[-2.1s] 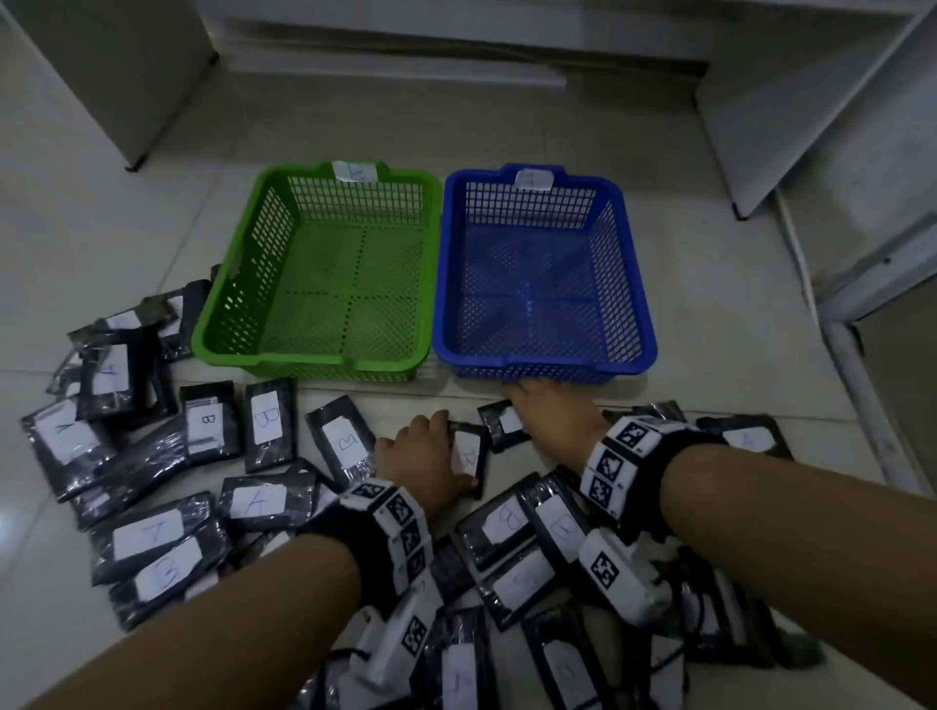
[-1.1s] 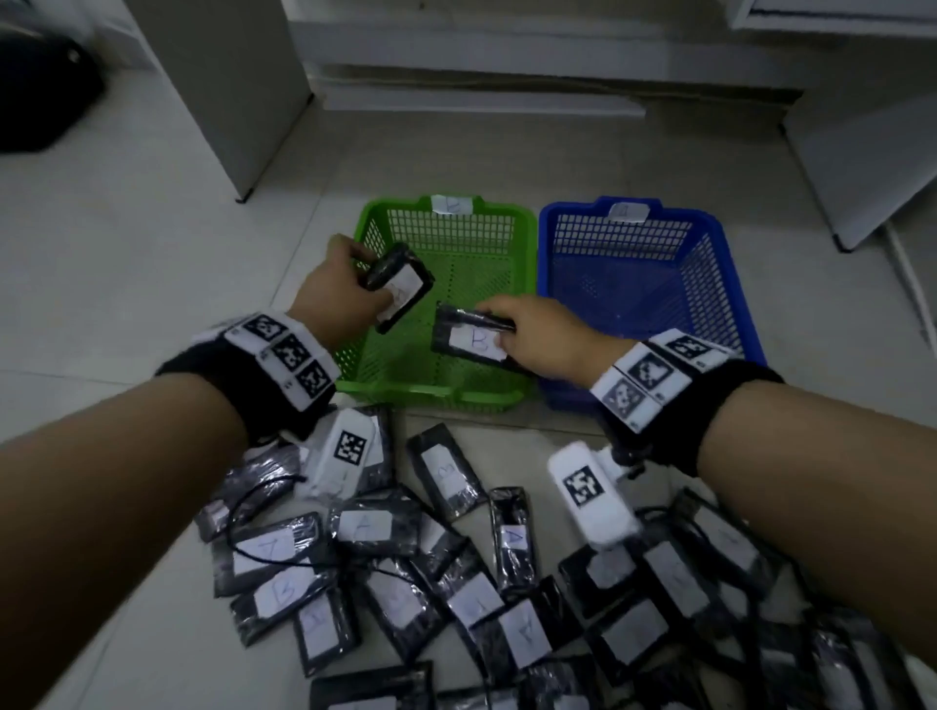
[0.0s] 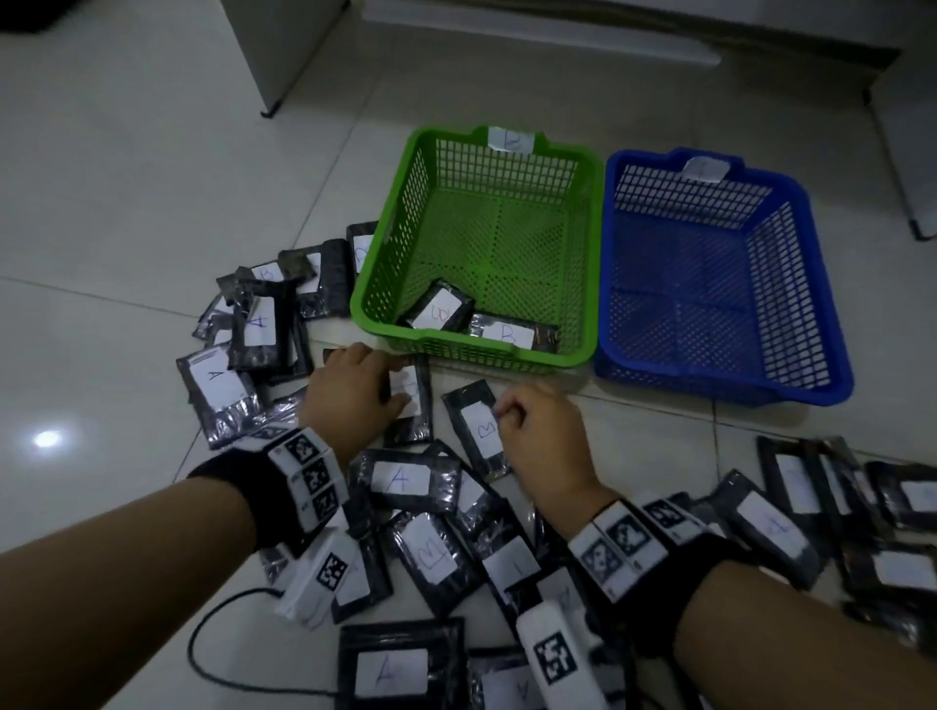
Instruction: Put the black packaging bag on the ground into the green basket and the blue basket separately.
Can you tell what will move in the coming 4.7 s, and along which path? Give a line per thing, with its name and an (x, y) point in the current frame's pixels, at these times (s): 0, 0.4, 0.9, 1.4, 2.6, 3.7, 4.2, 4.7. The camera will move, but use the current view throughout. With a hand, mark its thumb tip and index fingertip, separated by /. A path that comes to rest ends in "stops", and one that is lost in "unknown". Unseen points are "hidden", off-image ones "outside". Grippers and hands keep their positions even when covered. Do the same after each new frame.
black bag labeled B: (407, 398) (409, 404) (403, 283) (433, 287) (432, 304) stops
black bag labeled B: (480, 427) (475, 424) (506, 270) (503, 323) (502, 331) hidden hidden hidden
small black bag labeled B: (353, 385) (353, 385) (353, 385) hidden (367, 372) (530, 333) stops
black bag labeled A: (406, 479) (406, 479) (406, 479) (406, 479) (418, 429) (647, 344) (662, 360) (662, 360)
black bag labeled B: (470, 495) (470, 495) (470, 495) (470, 495) (470, 495) (470, 495) (470, 495) (500, 476)
narrow black bag labeled A: (549, 504) (549, 504) (549, 504) (549, 504) (549, 504) (549, 504) (549, 504) (575, 454)
left hand: (407, 400)/(392, 366) (414, 424)/(394, 357) (367, 279)/(367, 231) (414, 298)/(407, 256) (357, 392)/(343, 378) (496, 317)/(514, 310) (485, 519)/(499, 482) (480, 502)/(513, 457)
right hand: (508, 419)/(499, 411) (482, 442)/(495, 420) (530, 285)/(522, 256) (531, 322)/(510, 309) (433, 431)/(441, 427) (697, 345)/(668, 322) (591, 450)/(591, 428) (560, 492)/(577, 467)

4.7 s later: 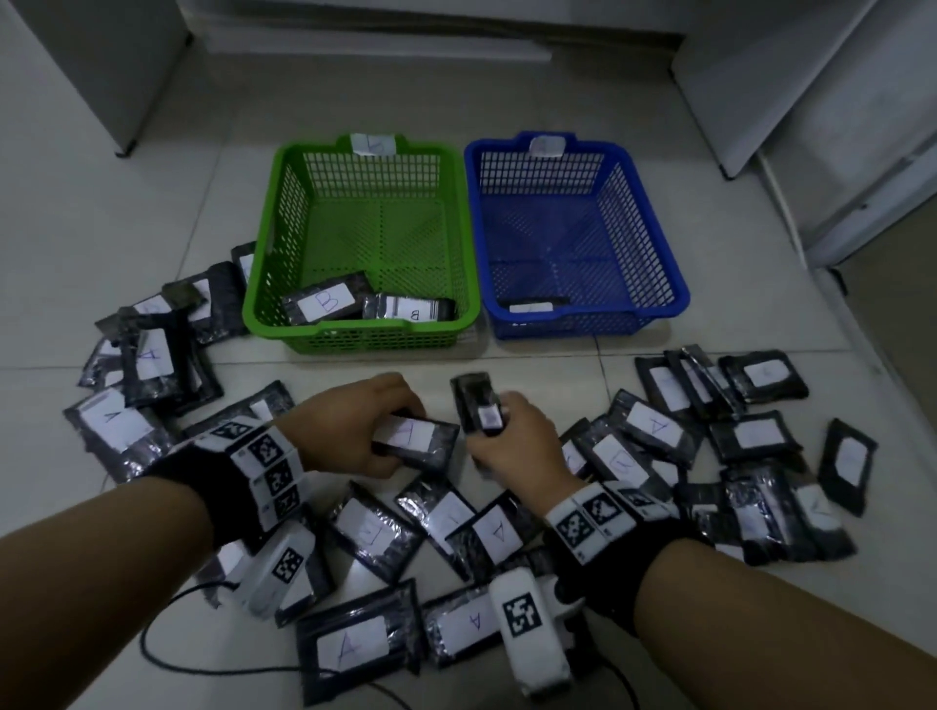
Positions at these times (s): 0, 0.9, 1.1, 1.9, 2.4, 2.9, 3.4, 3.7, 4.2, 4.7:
black bag labeled B: (414, 438) (429, 303) stops
narrow black bag labeled A: (479, 404) (531, 302) (542, 298) (583, 299) (583, 299) hidden hidden hidden hidden hidden
black bag labeled B: (558, 470) (558, 470) (558, 470) (567, 463) (543, 376) (444, 263) (412, 277) (426, 293) (423, 283) (423, 283)
black bag labeled A: (653, 426) hidden hidden (628, 415) (609, 288) (537, 300) (580, 300) stops
black bag labeled A: (495, 533) (495, 533) (495, 533) (495, 533) (495, 533) (495, 533) (495, 533) (495, 533) (495, 533) (483, 463)
black bag labeled B: (619, 460) (619, 460) (619, 460) (619, 460) (619, 460) (619, 460) (619, 460) (619, 460) (606, 462) (577, 419)
left hand: (401, 465)/(424, 419) (421, 318)/(422, 284) (445, 298)/(451, 276) (564, 487)/(546, 440) (525, 383)/(525, 368) (417, 285)/(410, 257) (386, 286)/(376, 265) (420, 311)/(405, 293) (516, 530)/(505, 475) (495, 451)/(472, 443)
right hand: (471, 439)/(484, 416) (562, 297)/(539, 304) (580, 294)/(558, 292) (634, 427)/(623, 391) (599, 278)/(579, 239) (546, 296)/(522, 282) (587, 331)/(565, 333) (588, 395)/(564, 395) (594, 471)/(586, 404) (555, 384)/(549, 388)

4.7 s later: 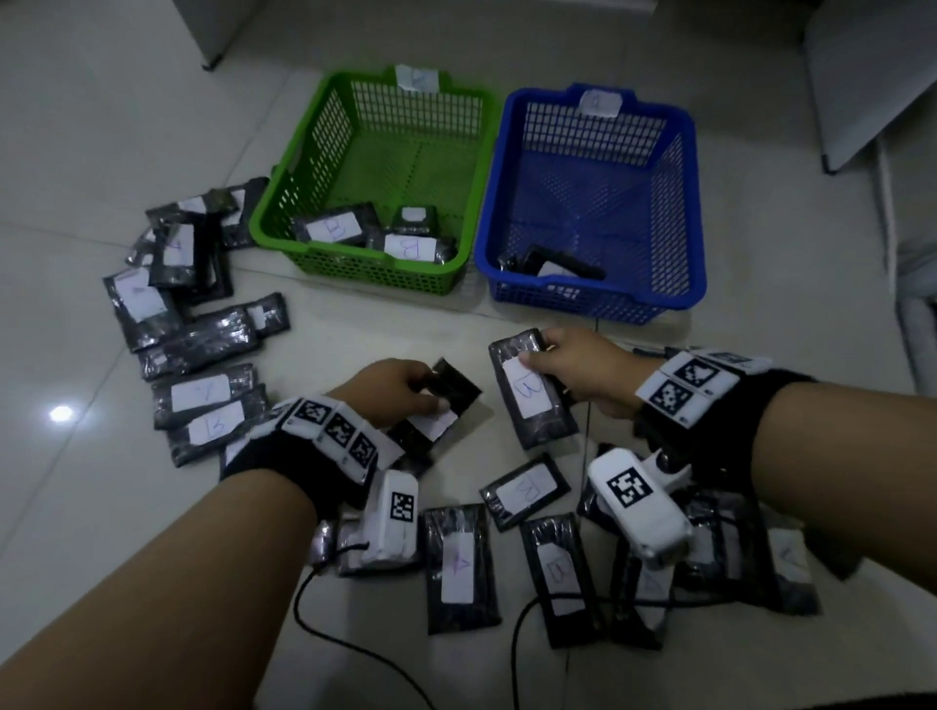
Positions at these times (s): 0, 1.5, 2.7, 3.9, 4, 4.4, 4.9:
black bag labeled A: (435, 410) (567, 272) (546, 268) stops
black bag labeled B: (530, 388) (428, 226) stops
narrow black bag labeled B: (715, 378) (715, 378) (719, 389) (439, 217) (411, 202) (401, 206) (398, 205)
black bag labeled A: (783, 396) (783, 396) (764, 404) (543, 247) (542, 242) (545, 234) (545, 234)
left hand: (443, 399)/(429, 389) (537, 266)/(561, 258) (723, 404)/(729, 343) (428, 214)/(412, 195) (402, 214)/(382, 191) (409, 237)/(392, 205) (473, 267)/(483, 253)
right hand: (518, 349)/(516, 353) (612, 322)/(613, 278) (769, 425)/(791, 381) (554, 253)/(565, 244) (550, 253)/(555, 242) (501, 287)/(493, 264) (577, 330)/(557, 285)

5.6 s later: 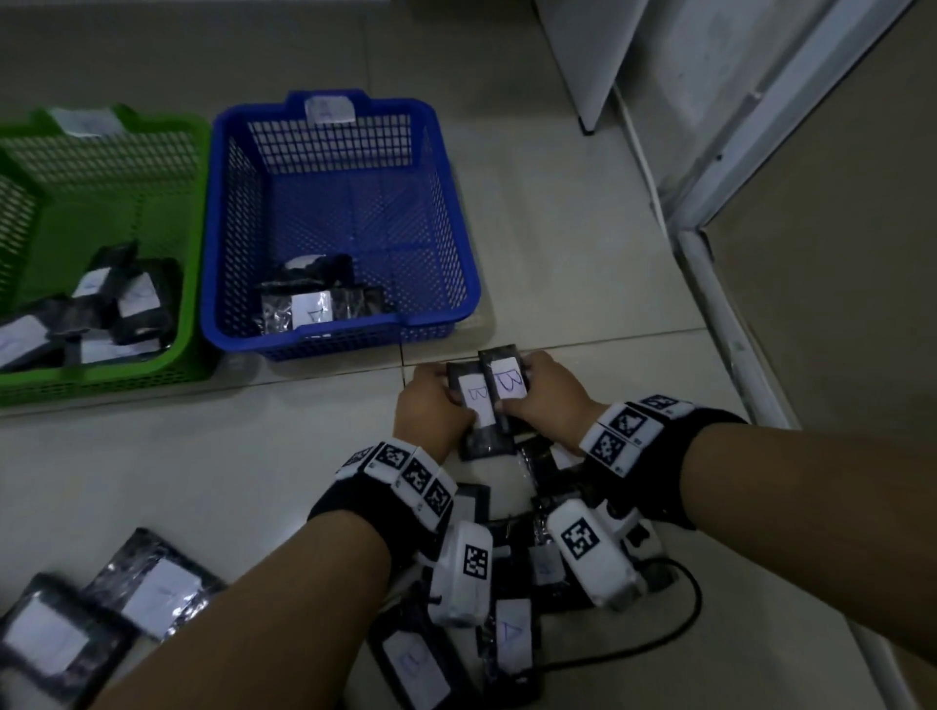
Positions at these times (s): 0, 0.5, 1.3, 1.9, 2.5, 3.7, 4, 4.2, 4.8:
black bag labeled B: (476, 405) (470, 411) (7, 285) (2, 316) outside stops
black bag labeled B: (507, 381) (504, 385) (168, 304) (84, 347) (69, 353) stops
black bag labeled B: (51, 638) (51, 638) (51, 638) (51, 638) (48, 639) outside (88, 310) (83, 318) hidden
black bag labeled A: (158, 590) (158, 590) (158, 590) (158, 590) (144, 594) (161, 325) (274, 259) (278, 280) (279, 284)
left hand: (470, 415)/(450, 381) (473, 413)/(453, 385) outside/(5, 248) outside outside/(56, 578) outside (66, 341)/(52, 291) (77, 346)/(63, 302) (343, 342)/(355, 337)
right hand: (497, 409)/(513, 377) (494, 410)/(490, 400) (167, 320)/(163, 291) (123, 334)/(97, 316) (123, 583)/(152, 522) (163, 310)/(137, 309) (272, 288)/(277, 247) (282, 292)/(270, 276) (503, 385)/(481, 368)

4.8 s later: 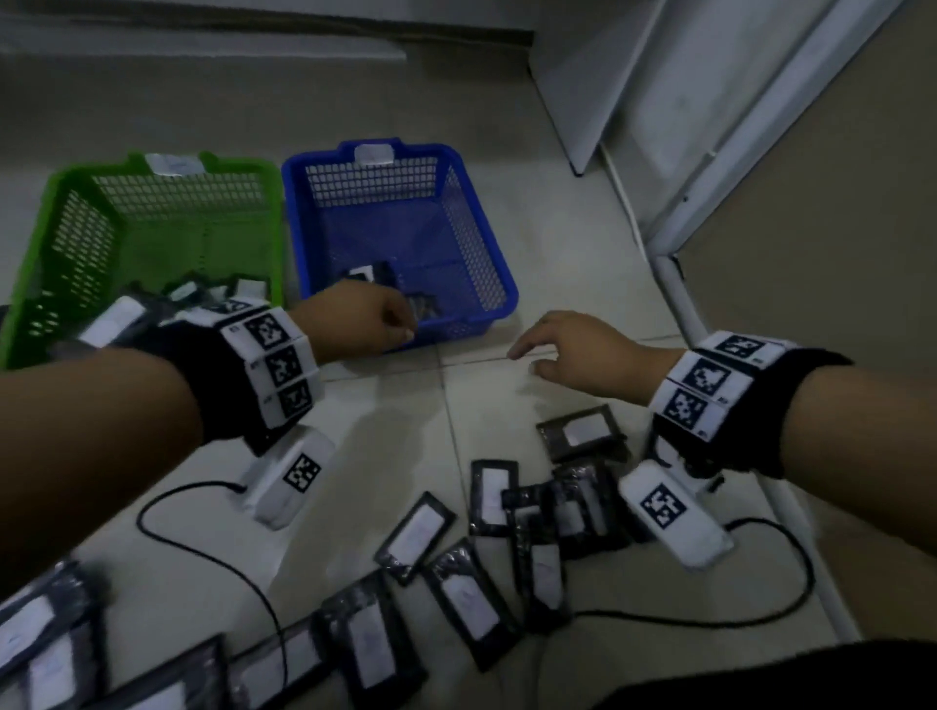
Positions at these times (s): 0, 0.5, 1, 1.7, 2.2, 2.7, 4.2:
black bag labeled B: (581, 432) (604, 427) (605, 421) (371, 269) (189, 290) (200, 299) (200, 299)
black bag labeled A: hidden (664, 443) (643, 429) (412, 271) (401, 279) stops
black bag with white label: (493, 495) (493, 495) (493, 495) (493, 495) hidden hidden (434, 402)
black bag labeled A: (564, 515) hidden hidden hidden hidden hidden (494, 412)
left hand: (419, 340)/(423, 337) (593, 450)/(579, 410) (594, 429)/(578, 409) (361, 289)/(341, 270) (224, 319)/(187, 293) (240, 347)/(209, 310) (429, 395)/(427, 369)
right hand: (537, 373)/(517, 361) (667, 443)/(674, 408) (653, 441)/(663, 427) (435, 283)/(438, 261) (394, 317)/(393, 318) (370, 333)/(362, 330) (501, 374)/(502, 371)

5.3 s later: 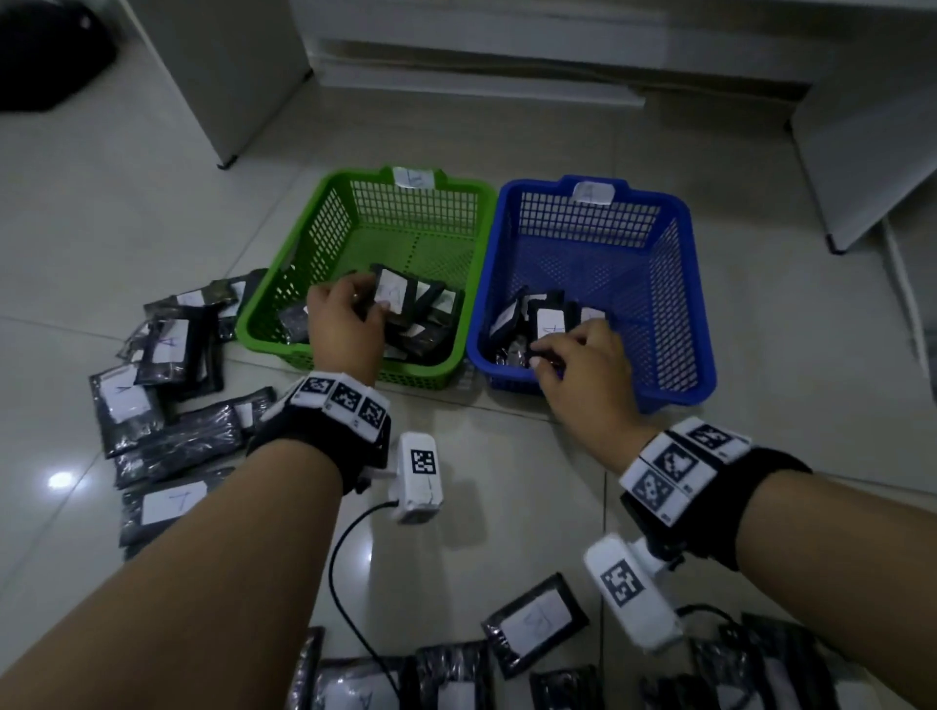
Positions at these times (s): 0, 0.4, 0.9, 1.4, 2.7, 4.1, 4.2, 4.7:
black bag labeled B: (534, 622) (534, 622) (534, 622) (549, 606) (404, 288) (459, 272) stops
black bag labeled A: outside outside outside outside (545, 308) (557, 311) stops
black bag labeled A: hidden (800, 709) (800, 709) (800, 709) (800, 709) (818, 697) (800, 668) (727, 555)
shiny black bag labeled A: hidden outside outside outside outside (879, 695) (866, 675) (826, 574)
left hand: (385, 301)/(372, 281) (418, 323)/(408, 300) (573, 620)/(574, 556) (591, 583)/(588, 570) (422, 321)/(407, 283) (778, 674)/(753, 609) (761, 639)/(739, 587) (685, 488)/(677, 474)
right hand: (537, 360)/(537, 349) (559, 420)/(542, 360) (666, 665)/(647, 600) outside/(657, 671) (560, 344)/(554, 326) (834, 698)/(842, 697) (825, 672)/(826, 672) (779, 570)/(756, 549)

